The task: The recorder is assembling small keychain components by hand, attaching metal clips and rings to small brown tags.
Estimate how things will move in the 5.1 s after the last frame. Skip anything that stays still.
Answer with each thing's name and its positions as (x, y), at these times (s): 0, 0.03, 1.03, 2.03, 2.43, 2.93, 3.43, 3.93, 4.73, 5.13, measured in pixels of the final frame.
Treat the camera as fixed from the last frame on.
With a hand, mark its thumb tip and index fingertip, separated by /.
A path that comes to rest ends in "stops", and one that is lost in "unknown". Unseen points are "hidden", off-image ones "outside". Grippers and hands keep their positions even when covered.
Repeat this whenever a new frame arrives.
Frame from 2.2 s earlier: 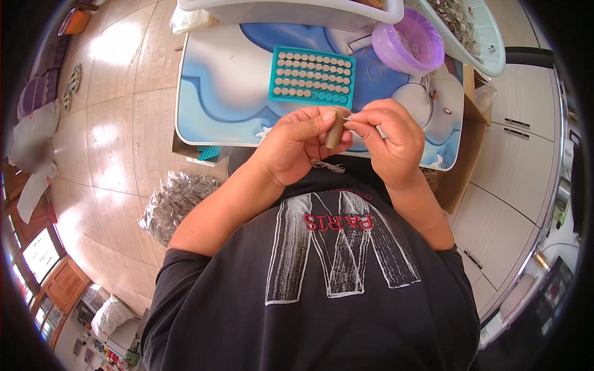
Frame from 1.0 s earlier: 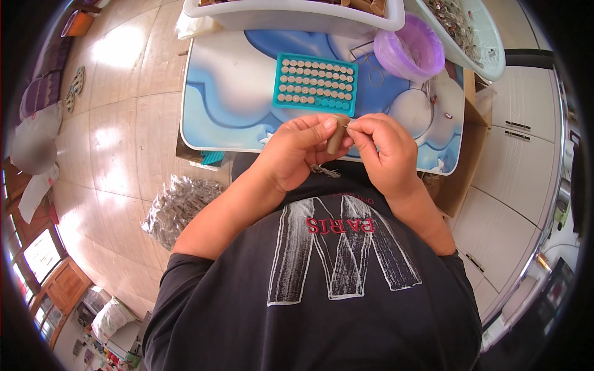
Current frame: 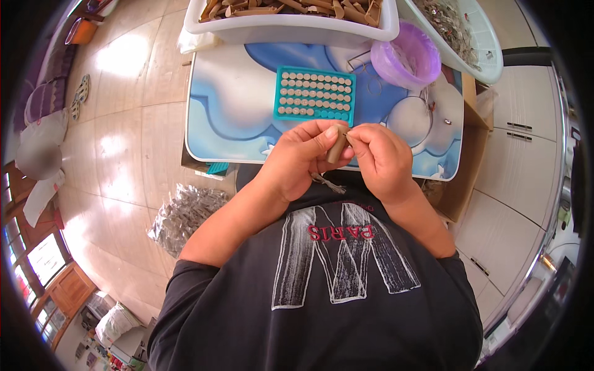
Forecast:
brown cork-shaped light with wire: (338, 146) (338, 146) (370, 138) (472, 171) hidden hidden hidden hidden hidden hidden
brown plastic casing half: hidden hidden hidden hidden hidden (360, 85) (394, 136) (366, 173) (303, 132) (306, 132)
coiled LED wire with metal contact: (430, 105) (430, 105) (430, 105) (430, 105) (430, 105) (445, 110) (422, 126) (366, 202) (303, 171) (332, 121)
left hand: (331, 127)/(347, 130) (332, 127)/(347, 129) (361, 120)/(365, 132) outside outside (349, 80)/(370, 73) (408, 145)/(411, 122) (382, 182)/(383, 174) (328, 130)/(332, 131) (320, 128)/(325, 119)
right hand: (354, 143)/(355, 135) (355, 143)/(356, 135) (381, 143)/(380, 121) (475, 174)/(478, 172) (451, 128)/(454, 119) (468, 135)/(466, 126) (447, 152)/(448, 142) (401, 170)/(404, 157) (336, 131)/(339, 118) (346, 121)/(350, 116)

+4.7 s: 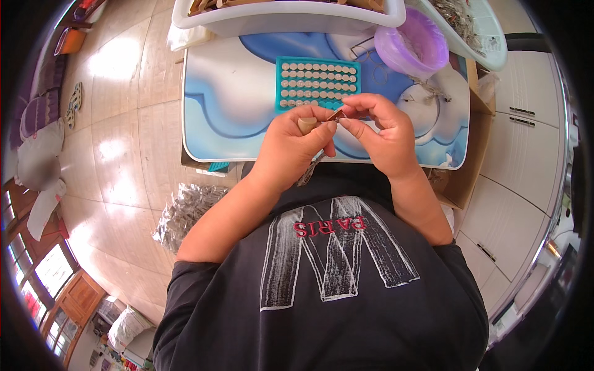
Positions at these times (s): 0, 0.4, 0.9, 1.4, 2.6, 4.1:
brown plastic casing half: (308, 125) (311, 124) (308, 122) (313, 122) (300, 117) (291, 125)
coiled LED wire with metal contact: (311, 166) (339, 112) (325, 176) (302, 175) (322, 159) (294, 158)
left hand: (336, 122)/(340, 123) (326, 120)/(332, 110) (292, 95)/(320, 101) (293, 101)/(316, 95) (295, 102)/(303, 92) (279, 111)/(291, 103)
right hand: (344, 123)/(347, 109) (353, 112)/(358, 106) (330, 117)/(331, 112) (323, 113)/(325, 106) (315, 129)/(327, 116) (320, 108)/(322, 103)

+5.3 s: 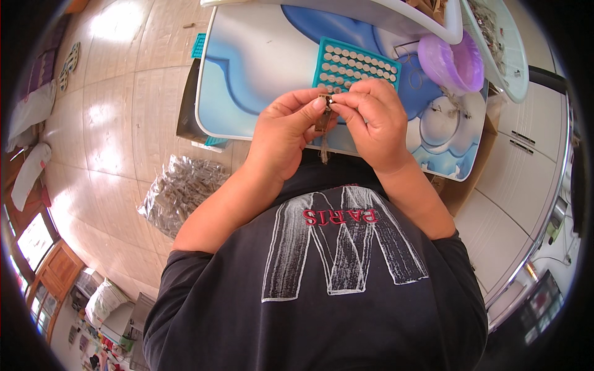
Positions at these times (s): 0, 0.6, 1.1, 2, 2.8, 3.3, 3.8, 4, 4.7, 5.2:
brown plastic casing half: (323, 113) (323, 111) (322, 109) (309, 111) (331, 108) (345, 117) (349, 116) (352, 114) (354, 117) (360, 109)
coiled LED wire with metal contact: (324, 149) (322, 150) (322, 148) (317, 146) (337, 145) (344, 157) (344, 155) (339, 152) (341, 159) hidden
brown plastic casing cover: hidden hidden hidden hidden (433, 21) (367, 114) (368, 116) (368, 114) (363, 118) (365, 109)
left hand: (318, 97)/(324, 92) (315, 95)/(322, 91) (316, 94)/(323, 89) (307, 95)/(318, 93) (327, 88)/(340, 83) (341, 95)/(354, 94) (338, 94)/(357, 93) (342, 92)/(359, 91) (347, 94)/(368, 93) (372, 119)/(372, 90)
right hand: (338, 105)/(345, 100) (345, 99)/(347, 90) (342, 98)/(349, 91) (392, 32)/(398, 14) (432, 30)/(446, 26) (358, 136)/(376, 108) (354, 139)/(377, 98) (355, 136)/(379, 97) (352, 141)/(375, 99) (354, 134)/(376, 90)

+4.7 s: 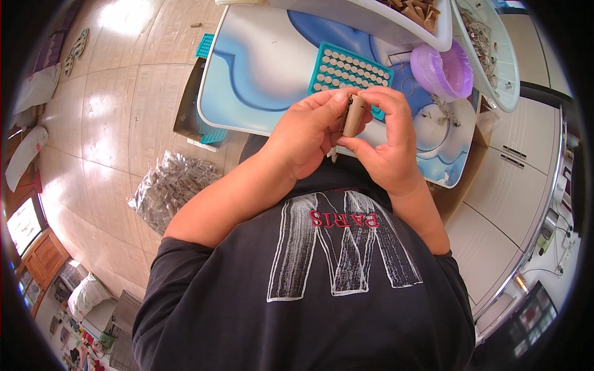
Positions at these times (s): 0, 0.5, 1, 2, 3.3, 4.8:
brown plastic casing half: (347, 114) (354, 108) (364, 114) (362, 139) (361, 134) (312, 96)
coiled LED wire with metal contact: (333, 154) hidden hidden (330, 162) (344, 167) (312, 148)
brown plastic casing cover: (355, 116) (358, 108) (366, 118) (363, 137) (362, 133) (313, 96)
left hand: (342, 93)/(362, 94) (363, 117)/(365, 92) (359, 128)/(350, 115) (366, 122)/(373, 124) (357, 111)/(373, 116) (301, 76)/(324, 81)
right hand: (344, 138)/(367, 96) (347, 132)/(369, 89) (378, 123)/(378, 105) (438, 62)/(434, 58) (472, 74)/(467, 70) (356, 143)/(361, 124)

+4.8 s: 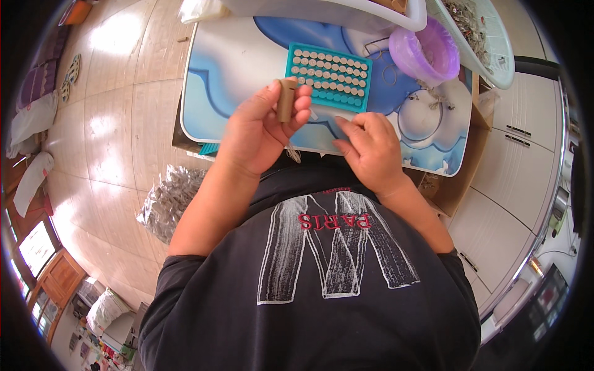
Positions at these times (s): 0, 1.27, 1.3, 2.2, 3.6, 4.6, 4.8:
brown plastic casing half: (286, 101) (273, 101) (273, 101) (313, 122) (329, 127) hidden hidden
coiled LED wire with metal contact: (292, 153) (284, 151) (283, 151) (310, 161) (307, 162) hidden hidden
brown plastic casing cover: (287, 100) (274, 100) (274, 100) (314, 121) (331, 126) hidden hidden
small clear plastic tab: hidden hidden hidden (327, 112) (343, 124) hidden hidden
right hand: (341, 142)/(342, 121) (321, 140)/(320, 105) (328, 135)/(324, 103) (338, 119)/(341, 112) (344, 128)/(348, 106) (470, 162)/(469, 162) (482, 153)/(481, 150)

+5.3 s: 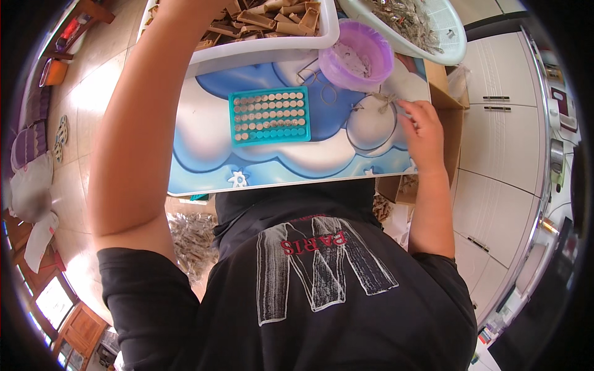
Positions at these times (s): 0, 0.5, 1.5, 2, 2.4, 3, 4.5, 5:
brown plastic casing half: hidden hidden hidden (282, 170) (281, 160) (283, 161) (264, 153) (257, 162)
coiled LED wire with metal contact: (384, 99) (396, 119) (296, 197) (299, 201) (282, 199) (278, 197) (274, 188) (272, 194)
left hand: outside (298, 145)/(306, 141) (289, 150)/(300, 156) (282, 143)/(299, 155) (266, 139)/(289, 131) (272, 142)/(294, 134) (252, 137)/(266, 127) (244, 148)/(256, 139)
right hand: (401, 117)/(400, 103) (409, 102)/(407, 101) (309, 146)/(310, 142) (307, 148)/(311, 146) (293, 151)/(297, 147) (294, 149)/(295, 144) (274, 177)/(272, 155) (311, 120)/(311, 113)

